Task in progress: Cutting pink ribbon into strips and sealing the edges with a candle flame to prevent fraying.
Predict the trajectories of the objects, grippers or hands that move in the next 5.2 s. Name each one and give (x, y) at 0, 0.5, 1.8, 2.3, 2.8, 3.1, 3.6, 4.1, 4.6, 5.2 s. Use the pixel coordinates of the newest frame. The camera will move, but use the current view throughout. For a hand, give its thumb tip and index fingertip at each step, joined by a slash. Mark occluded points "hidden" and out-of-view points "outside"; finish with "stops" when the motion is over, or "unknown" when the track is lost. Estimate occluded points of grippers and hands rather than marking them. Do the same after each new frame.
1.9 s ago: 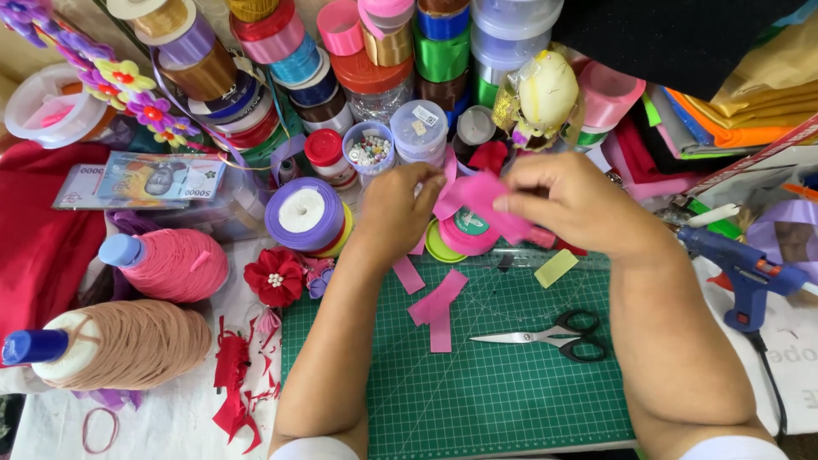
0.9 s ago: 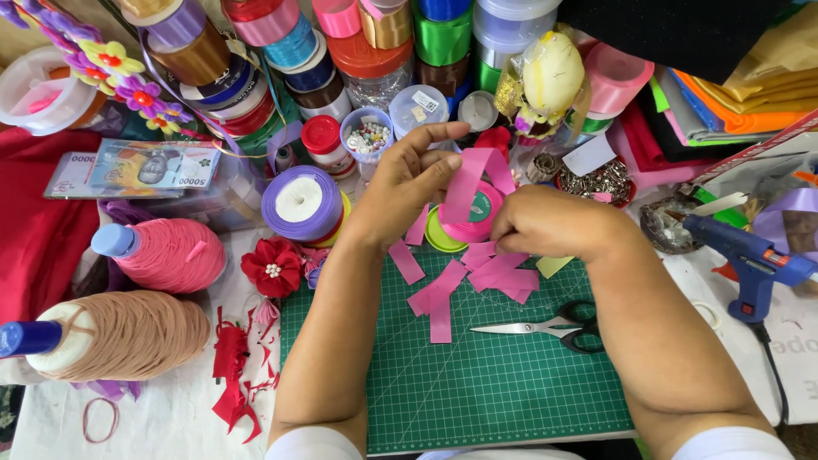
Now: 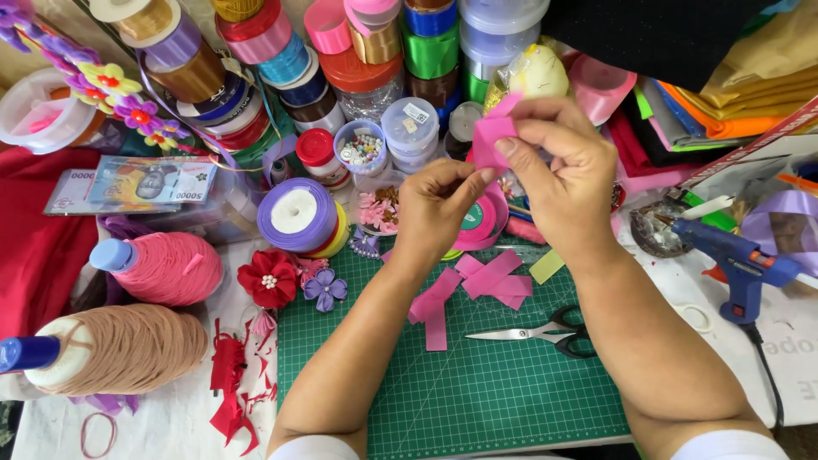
pink ribbon strip: (492, 141) (504, 142) (459, 169) (456, 168) (434, 155) (433, 155) (433, 156) (408, 196) (418, 199) (429, 203)
left hand: (491, 173)/(490, 180) (478, 200)/(481, 156) (459, 153)/(448, 138) (450, 149)/(438, 133) (410, 135)/(399, 122) (410, 133)/(398, 122) (411, 133)/(399, 122) (426, 194)/(430, 157) (444, 230)/(440, 232) (433, 189)/(427, 201)
right hand: (498, 140)/(501, 127) (502, 134)/(501, 130) (449, 168)/(456, 162) (450, 168)/(454, 160) (448, 178)/(447, 175) (450, 179)/(447, 178) (449, 180)/(447, 179) (455, 208)/(450, 206) (453, 232)/(456, 239) (583, 347)/(570, 321)

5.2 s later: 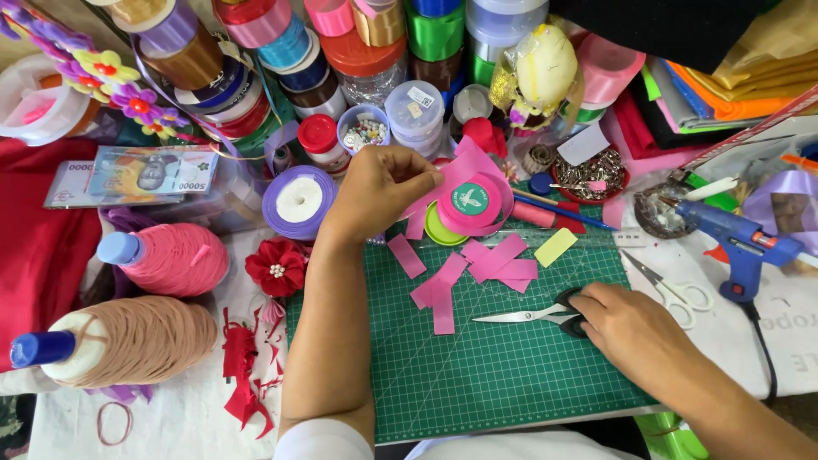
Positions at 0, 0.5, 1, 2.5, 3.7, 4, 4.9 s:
black-handled scissors: (546, 314) (557, 298) (515, 249) (513, 239) (561, 327) stops
pink ribbon strip: (437, 189) (433, 197) (438, 194) (446, 194) (516, 303) stops
left hand: (441, 175)/(435, 188) (444, 176)/(440, 185) (449, 177)/(449, 177) (459, 180)/(457, 180) (544, 279)/(531, 284) (495, 232)/(471, 192) (493, 223)/(475, 150)
right hand: (587, 328)/(573, 303) (584, 318)/(573, 304) (520, 287)/(508, 274) (510, 274)/(515, 277) (589, 340)/(603, 328) (566, 275)/(558, 256) (501, 218)/(503, 190)

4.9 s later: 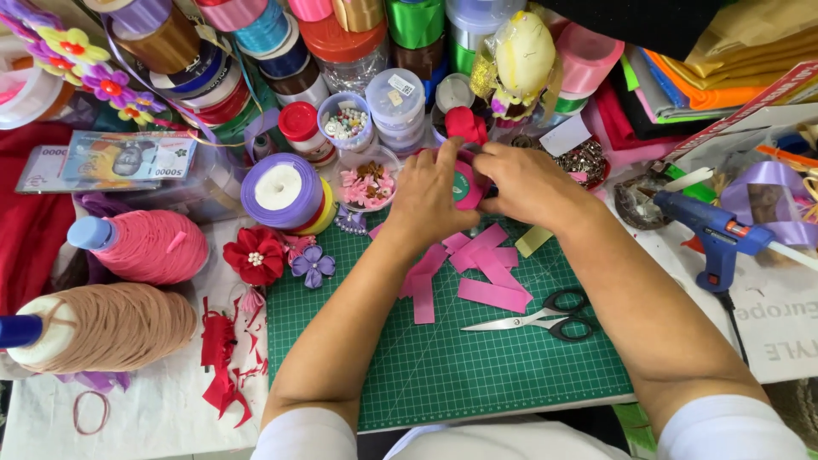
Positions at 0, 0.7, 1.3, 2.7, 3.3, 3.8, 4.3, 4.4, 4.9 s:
pink ribbon roll: (460, 184) (489, 199) (485, 158) (471, 167) (492, 173) (487, 175) (494, 194) (492, 195) (489, 201)
left hand: (475, 215)/(457, 142) (445, 199)/(494, 157) (429, 153)/(463, 136) (421, 137)/(438, 115) (443, 136)/(471, 115) (439, 134)/(471, 117) (467, 139)/(498, 131) (465, 136)/(501, 136) (475, 144)/(516, 157)
right hand: (482, 210)/(484, 182) (504, 166)/(505, 147) (501, 152)/(510, 117) (481, 156)/(481, 133) (494, 158)/(494, 136) (489, 161)/(486, 139) (545, 183)/(569, 135) (601, 249)/(620, 203) (692, 273)/(731, 253)

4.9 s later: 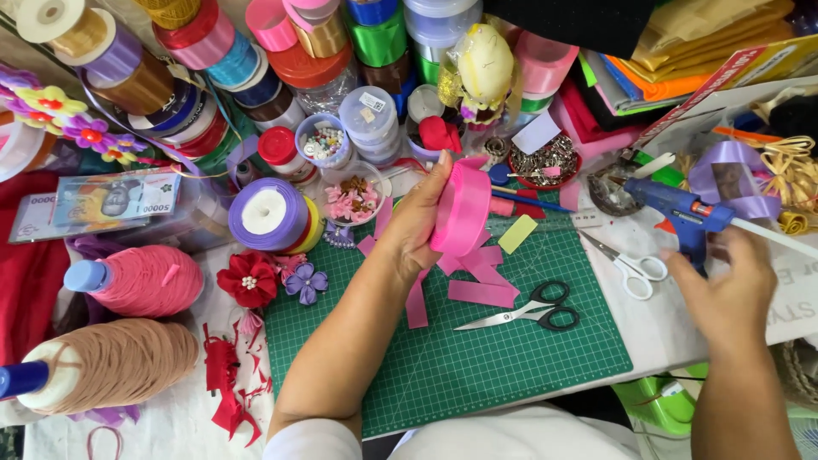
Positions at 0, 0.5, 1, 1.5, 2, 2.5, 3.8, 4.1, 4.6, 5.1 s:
pink ribbon roll: (460, 210) (463, 217) (473, 230) (469, 240) (468, 243) (467, 245) (465, 247) (465, 248) (471, 238) (471, 233)
blue hot glue gun: (686, 211) (663, 226) (609, 215) (599, 208) (593, 213) (592, 216) (588, 221) (589, 222) (585, 217) (578, 224)
left hand: (446, 153)/(488, 161) (454, 158)/(490, 181) (472, 168)/(503, 185) (481, 180)/(508, 195) (483, 184)/(505, 201) (483, 189)/(505, 205) (486, 191)/(508, 205) (484, 192)/(506, 206) (479, 177)/(510, 191) (473, 170)/(508, 184)
right hand: (669, 254)/(703, 231) (650, 246)/(636, 243) (607, 242)/(592, 262) (598, 234)/(586, 253) (597, 238)/(586, 254) (598, 239)/(606, 278) (599, 242)/(613, 286) (599, 243)/(598, 270) (591, 237)/(575, 258) (589, 244)/(565, 259)

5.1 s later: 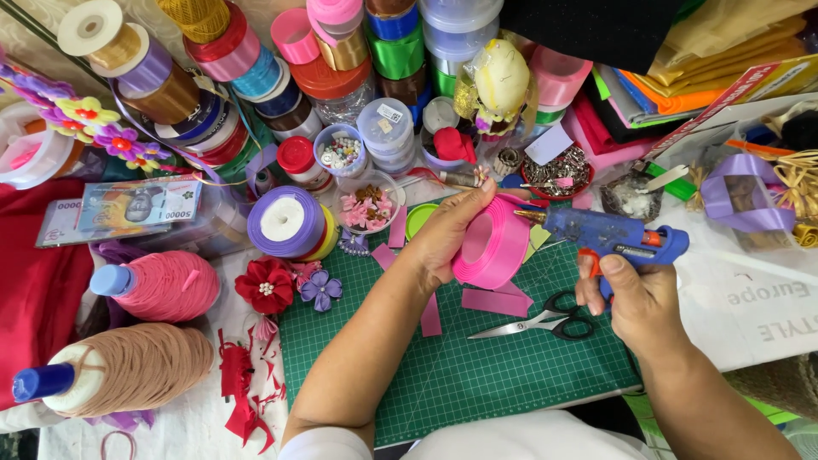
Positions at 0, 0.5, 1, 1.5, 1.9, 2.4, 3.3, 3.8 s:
pink ribbon roll: (489, 244) (488, 239) (478, 233) (464, 234) (442, 223) (447, 227) (474, 238) (489, 247)
blue hot glue gun: (616, 239) (606, 226) (619, 237) (737, 218) (698, 220) stops
left hand: (492, 183)/(526, 196) (490, 179)/(518, 195) (481, 172)/(515, 191) (467, 172)/(501, 189) (437, 162)/(474, 173) (444, 165)/(480, 177) (484, 173)/(503, 185) (507, 184)/(522, 197)
right hand: (608, 257)/(583, 271) (614, 239)/(580, 262) (638, 262)/(588, 265) (731, 240)/(713, 263) (700, 243)/(693, 257) (692, 291)/(709, 289) (499, 253)/(498, 221) (531, 243)/(521, 221)

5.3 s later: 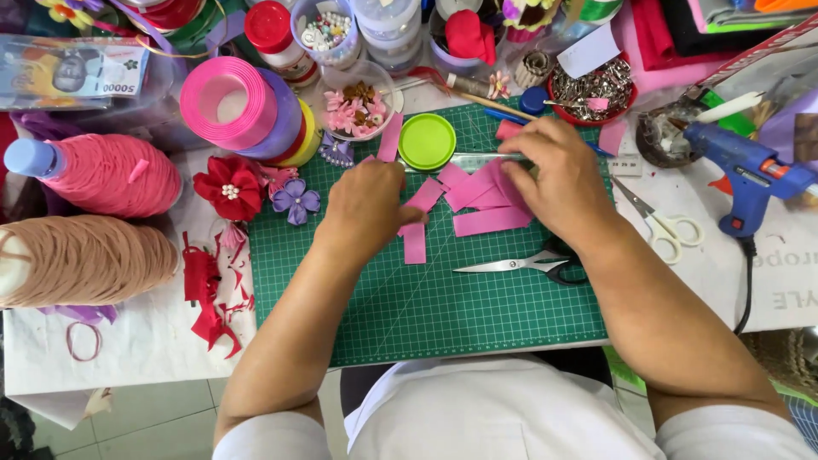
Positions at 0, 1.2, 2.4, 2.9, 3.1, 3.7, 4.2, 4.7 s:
pink ribbon strip: (491, 221) (454, 165) (441, 169) (441, 168) (442, 170) (452, 167) stops
left hand: (415, 221)/(396, 193) (461, 191)/(461, 179) (469, 196)/(445, 144) (468, 191)/(445, 147) (470, 192)/(448, 150) (460, 189)/(447, 152) (458, 189)/(448, 152) (441, 180)/(457, 161)
right hand: (501, 165)/(495, 154) (485, 165)/(474, 158) (464, 177)/(453, 181) (469, 191)/(463, 190) (469, 197)/(464, 195) (475, 187)/(473, 193) (476, 190)/(474, 196) (475, 196)/(474, 201)

